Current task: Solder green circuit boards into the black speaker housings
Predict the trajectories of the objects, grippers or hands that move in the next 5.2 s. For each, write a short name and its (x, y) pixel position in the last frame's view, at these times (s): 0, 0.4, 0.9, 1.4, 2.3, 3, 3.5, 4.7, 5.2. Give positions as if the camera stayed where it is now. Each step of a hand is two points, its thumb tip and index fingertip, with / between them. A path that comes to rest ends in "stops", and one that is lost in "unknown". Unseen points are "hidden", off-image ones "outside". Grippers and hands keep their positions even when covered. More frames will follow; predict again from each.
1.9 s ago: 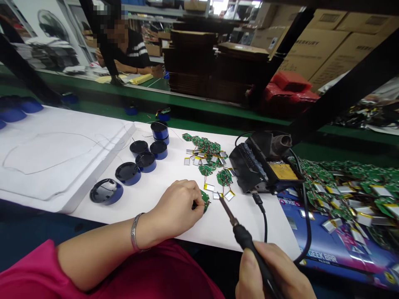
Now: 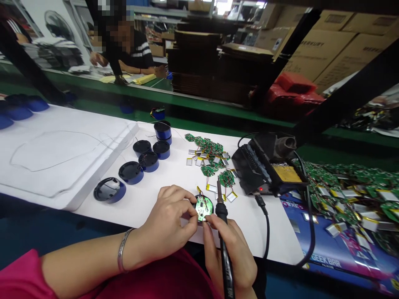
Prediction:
black soldering iron: (221, 212) (246, 222) (238, 225) (235, 225) (232, 226) (235, 229) (248, 220) (248, 202) (247, 203)
black and blue speaker housing: (203, 213) (199, 215) (191, 212) (191, 213) (192, 212) (192, 213) (192, 212) (204, 114) (184, 110)
left hand: (192, 213)/(196, 220) (193, 214)/(196, 221) (195, 212)/(197, 219) (196, 212)/(196, 219) (197, 211)/(198, 220) (198, 212)/(199, 219) (198, 211)/(198, 219) (206, 121)/(204, 113) (181, 140)/(176, 129)
right hand: (210, 223)/(212, 217) (257, 219)/(255, 215) (248, 220)/(255, 227) (245, 220)/(251, 227) (241, 227)/(248, 233) (247, 230)/(253, 236) (260, 222)/(265, 220) (253, 208)/(252, 203) unknown

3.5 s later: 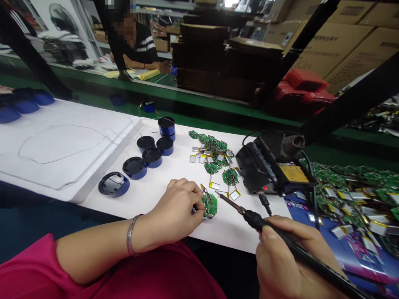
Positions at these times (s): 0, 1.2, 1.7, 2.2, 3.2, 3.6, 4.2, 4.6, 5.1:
black soldering iron: (253, 219) (252, 201) (251, 202) (250, 204) (301, 214) (281, 201) (253, 199) (270, 199) (245, 200)
black and blue speaker housing: (196, 209) (209, 111) (191, 105) stops
black and blue speaker housing: (135, 168) (135, 168) (135, 168) (142, 170) (200, 205) (200, 205) (200, 205) (199, 202) (195, 203)
round green circuit board: (231, 176) (231, 176) (231, 176) (231, 176) (235, 175) (233, 175) (224, 180) (236, 184) (223, 183)
left hand: (201, 208)/(201, 216) (210, 118)/(209, 111) (185, 137)/(180, 126) (142, 178)/(150, 159) (231, 180)/(232, 170) (228, 174)/(244, 164) (214, 185)/(224, 168) (200, 208)/(214, 192) (199, 224)/(196, 173)
right hand: (265, 221)/(270, 220) (257, 207)/(257, 202) unknown

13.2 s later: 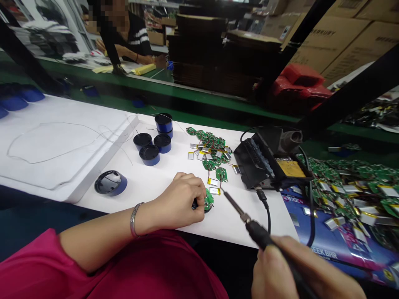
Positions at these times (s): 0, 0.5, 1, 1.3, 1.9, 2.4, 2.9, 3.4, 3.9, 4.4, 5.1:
black soldering iron: hidden (223, 146) (210, 144) (209, 144) (208, 144) (237, 161) (228, 195) (220, 203) (243, 213) (234, 222) (231, 222)
round green circuit board: (208, 200) (208, 200) (208, 199) (208, 198) (209, 198) (207, 200) (204, 204) (197, 202) stops
left hand: (198, 207)/(199, 212) (198, 207)/(201, 211) (199, 207)/(200, 210) (199, 207)/(200, 210) (199, 207)/(201, 210) (199, 206)/(200, 211) (198, 207)/(199, 214) (188, 207)/(190, 213) stops

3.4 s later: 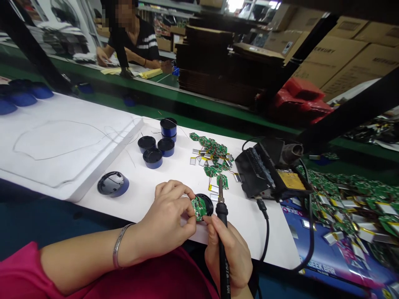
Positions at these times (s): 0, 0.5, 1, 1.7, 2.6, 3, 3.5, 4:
black soldering iron: (221, 211) (244, 222) (236, 231) (232, 231) (237, 210) (221, 207) (230, 209) (240, 209)
black and blue speaker housing: (204, 206) (204, 207) (204, 206) (204, 206) (204, 207) (204, 206) (205, 208) (215, 125)
round green circuit board: (199, 208) (198, 206) (199, 207) (200, 207) (200, 207) (199, 208) (201, 211) (216, 122)
left hand: (190, 212)/(191, 219) (189, 213)/(192, 220) (189, 214)/(191, 221) (189, 215)/(191, 221) (190, 214)/(191, 221) (191, 214)/(192, 220) (196, 221)/(204, 205) (210, 134)/(215, 118)
right hand: (211, 225)/(212, 216) (264, 225)/(259, 222) (250, 229)/(262, 238) (243, 231)/(255, 238) (242, 225)/(247, 215) (212, 225)/(216, 209) (220, 227)/(227, 215) (229, 224)/(236, 215)

